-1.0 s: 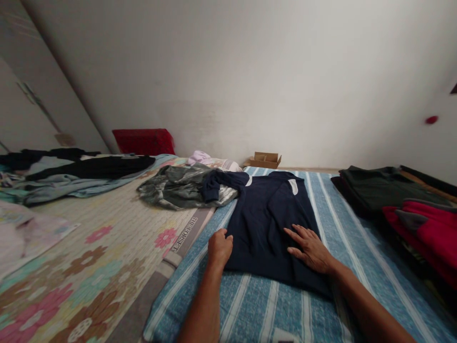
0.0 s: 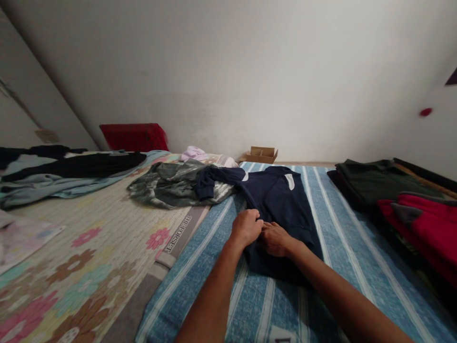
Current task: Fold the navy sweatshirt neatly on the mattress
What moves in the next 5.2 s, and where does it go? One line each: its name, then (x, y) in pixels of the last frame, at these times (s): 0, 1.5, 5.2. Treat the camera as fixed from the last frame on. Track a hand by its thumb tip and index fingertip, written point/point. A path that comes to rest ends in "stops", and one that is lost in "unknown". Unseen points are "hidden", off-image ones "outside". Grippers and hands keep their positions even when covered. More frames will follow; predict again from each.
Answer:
navy sweatshirt: (277, 212) (269, 193) (279, 212)
right hand: (258, 246)/(253, 240) (204, 184)/(198, 182) (262, 167)/(263, 166)

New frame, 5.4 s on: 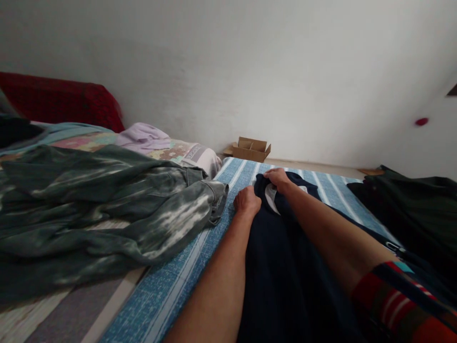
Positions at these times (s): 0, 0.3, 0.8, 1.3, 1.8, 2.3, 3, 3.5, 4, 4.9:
navy sweatshirt: (287, 257) (288, 257) (294, 241) (299, 243) (300, 244) (298, 245) (309, 258) (336, 298) (349, 335) outside
left hand: (255, 198)/(255, 192) (253, 198)/(256, 188) (253, 188)/(259, 180) (263, 190)/(263, 184) (269, 189)/(265, 187) (261, 186)/(260, 185) (270, 201)/(269, 198) (284, 224)/(280, 221) (292, 289)/(276, 254) outside/(293, 307)
right hand: (262, 173)/(263, 174) (269, 179)/(271, 184) (328, 205)/(328, 202) (355, 215)/(359, 223) (356, 219)/(362, 236) (361, 221)/(356, 231) (374, 227)/(376, 236) (370, 309)/(355, 301) outside unknown

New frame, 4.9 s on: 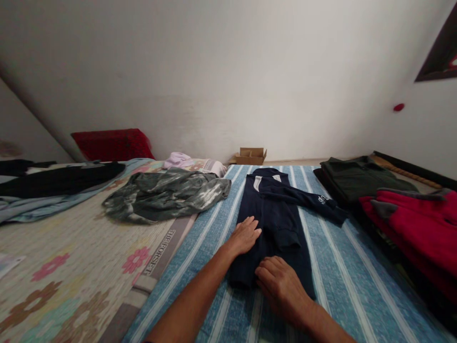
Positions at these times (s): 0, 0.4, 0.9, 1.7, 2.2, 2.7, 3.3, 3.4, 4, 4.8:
left hand: (260, 230)/(259, 222) (262, 236)/(260, 224) (259, 227)/(256, 218) (258, 224)/(255, 215) (258, 224)/(255, 214) (256, 220)/(254, 214) (258, 238)/(257, 227) (258, 238)/(256, 227) (260, 239)/(259, 229) (261, 242)/(260, 231)
right hand: (262, 277)/(259, 284) (262, 292)/(257, 296) (247, 283)/(253, 282) (246, 284)/(251, 280) (245, 282)/(254, 285) (246, 284)/(254, 283) (245, 284)/(252, 282) (244, 284)/(252, 282) (242, 286)/(251, 284) (244, 288)/(250, 287)

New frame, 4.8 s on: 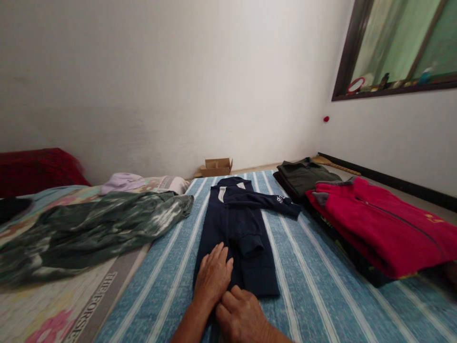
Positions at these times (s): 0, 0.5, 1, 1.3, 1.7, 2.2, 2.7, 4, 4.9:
left hand: (229, 260)/(228, 248) (229, 260)/(228, 248) (230, 261)/(229, 250) (233, 263)/(232, 251) (224, 254)/(228, 246) (223, 275)/(227, 262) (204, 278)/(211, 264) (198, 321)/(211, 294) (199, 321)/(213, 305)
right hand: (212, 321)/(218, 317) (215, 320)/(218, 318) (222, 327)/(221, 330) (223, 328)/(222, 334) (230, 330)/(229, 341) (237, 341)/(226, 338) (237, 325)/(233, 336) (237, 267)/(238, 273) (231, 241)/(223, 236)

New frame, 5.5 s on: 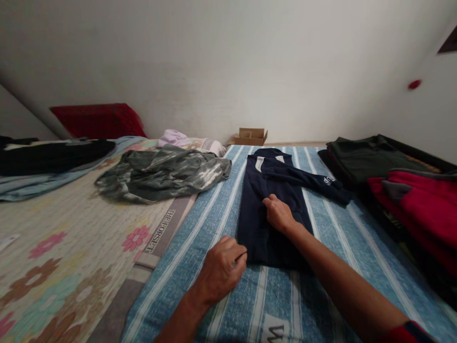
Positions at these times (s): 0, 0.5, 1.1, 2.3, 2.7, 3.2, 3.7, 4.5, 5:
left hand: (242, 251)/(249, 253) (273, 244)/(270, 224) (272, 249)/(272, 226) (270, 250)/(271, 226) (271, 245)/(270, 223) (269, 240)/(266, 222) (267, 235)/(265, 217) (268, 233)/(267, 219) (267, 206)/(266, 199)
right hand: (271, 209)/(264, 207) (264, 193)/(261, 186) (266, 188)/(263, 187) (258, 185)/(258, 185) (259, 192)/(261, 191) (274, 234)/(271, 235) (274, 237)/(275, 235) (278, 240)/(275, 236) (277, 244)/(271, 238)

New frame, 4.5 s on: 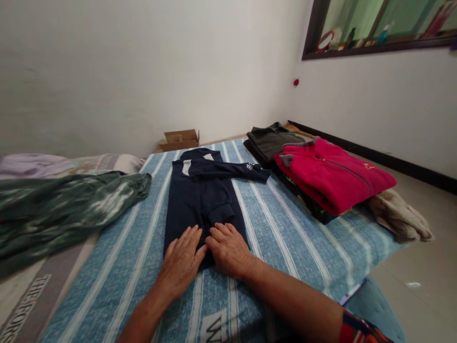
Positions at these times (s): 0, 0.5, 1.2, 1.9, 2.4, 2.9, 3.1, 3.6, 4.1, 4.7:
navy sweatshirt: (204, 198) (204, 198) (206, 203) (205, 195) (205, 192) (200, 191) stops
left hand: (202, 246)/(201, 231) (195, 218)/(196, 210) (198, 171)/(195, 169) (199, 172)/(200, 171) (203, 175)/(199, 169) (222, 183)/(222, 177) (227, 183)/(227, 181) (219, 173)/(223, 175) (224, 180)/(226, 180) (220, 182)/(223, 180)
right hand: (210, 249)/(207, 246) (212, 252)/(205, 249) (208, 254)/(207, 251) (259, 177)/(259, 175) (261, 165)/(262, 169) (261, 166)/(260, 169) (260, 166)/(260, 167) (260, 167)/(258, 168) (252, 176)/(251, 171) (260, 172)/(259, 168)

